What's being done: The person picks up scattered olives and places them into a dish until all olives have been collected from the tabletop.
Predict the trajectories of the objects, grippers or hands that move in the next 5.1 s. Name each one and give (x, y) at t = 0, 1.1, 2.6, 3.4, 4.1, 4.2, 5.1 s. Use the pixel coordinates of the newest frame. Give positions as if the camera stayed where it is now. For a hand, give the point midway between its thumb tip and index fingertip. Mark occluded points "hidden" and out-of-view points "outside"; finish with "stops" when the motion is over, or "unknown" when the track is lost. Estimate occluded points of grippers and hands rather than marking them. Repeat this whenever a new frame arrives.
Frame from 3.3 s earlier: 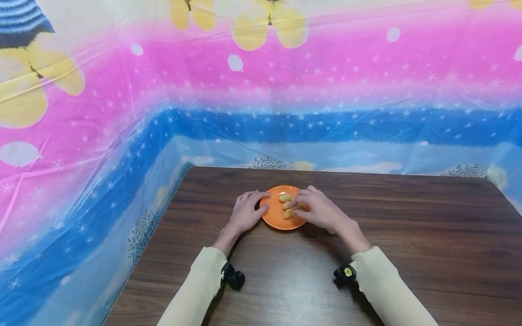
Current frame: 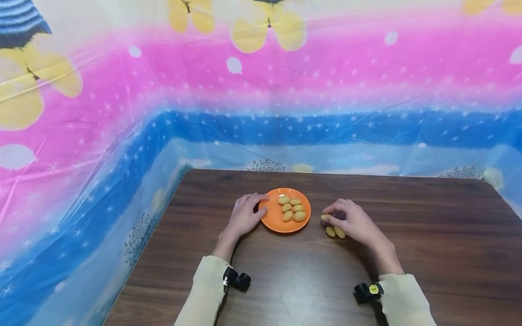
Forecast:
yellow-green olive: (325, 218) (295, 208) (273, 206) stops
right hand: (316, 214) (287, 205) (265, 202) (278, 199) (291, 203) (293, 204) (310, 215)

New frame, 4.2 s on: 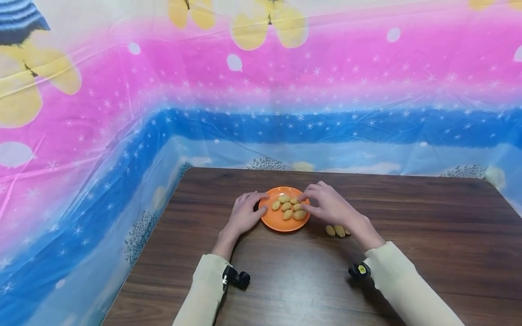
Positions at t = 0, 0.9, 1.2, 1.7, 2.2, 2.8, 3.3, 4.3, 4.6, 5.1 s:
yellow-green olive: (339, 230) (339, 230) (339, 230) (339, 230) (339, 230) (336, 227) (328, 220) (299, 215) (291, 214) (284, 213)
right hand: (293, 203) (310, 214) (315, 216) (323, 221) (327, 228) (325, 225) (317, 217) (290, 214) (283, 213) (275, 212)

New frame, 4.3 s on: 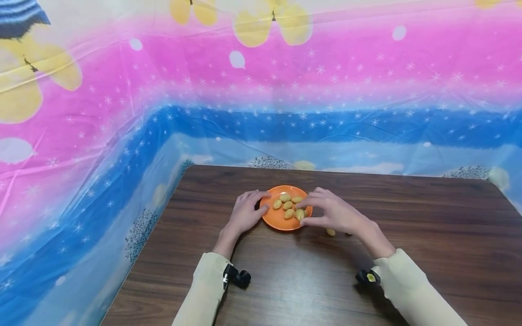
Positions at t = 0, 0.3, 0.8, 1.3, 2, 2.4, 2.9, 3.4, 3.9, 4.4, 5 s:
yellow-green olive: (300, 215) (293, 214) (285, 213) (279, 213) stops
right hand: (291, 213) (285, 212) (276, 211) (271, 211) (270, 210) (271, 208) (285, 209) (301, 212) (310, 218) (317, 226) (319, 229)

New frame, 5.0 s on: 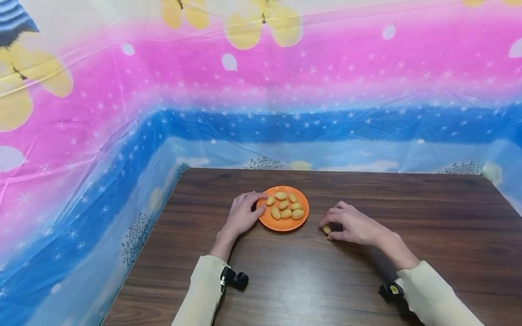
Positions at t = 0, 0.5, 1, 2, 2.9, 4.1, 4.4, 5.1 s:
yellow-green olive: (327, 230) (320, 227) (310, 223) (290, 220) (281, 221) stops
right hand: (315, 228) (309, 225) (300, 222) (281, 219) (282, 217) (317, 218) (325, 219) (331, 223)

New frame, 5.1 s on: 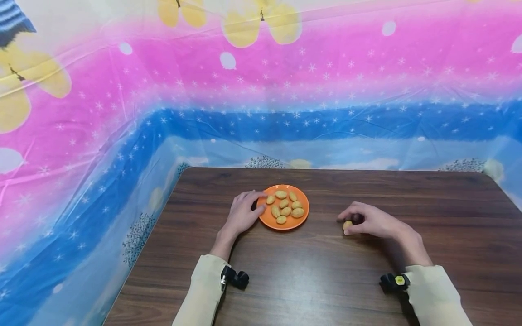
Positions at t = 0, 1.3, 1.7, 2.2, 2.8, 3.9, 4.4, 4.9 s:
yellow-green olive: (347, 225) (349, 224) (349, 223) (349, 220) (347, 216) (326, 209) (307, 212) (292, 217)
right hand: (332, 222) (336, 221) (336, 221) (337, 219) (334, 215) (315, 210) (297, 212) (282, 217)

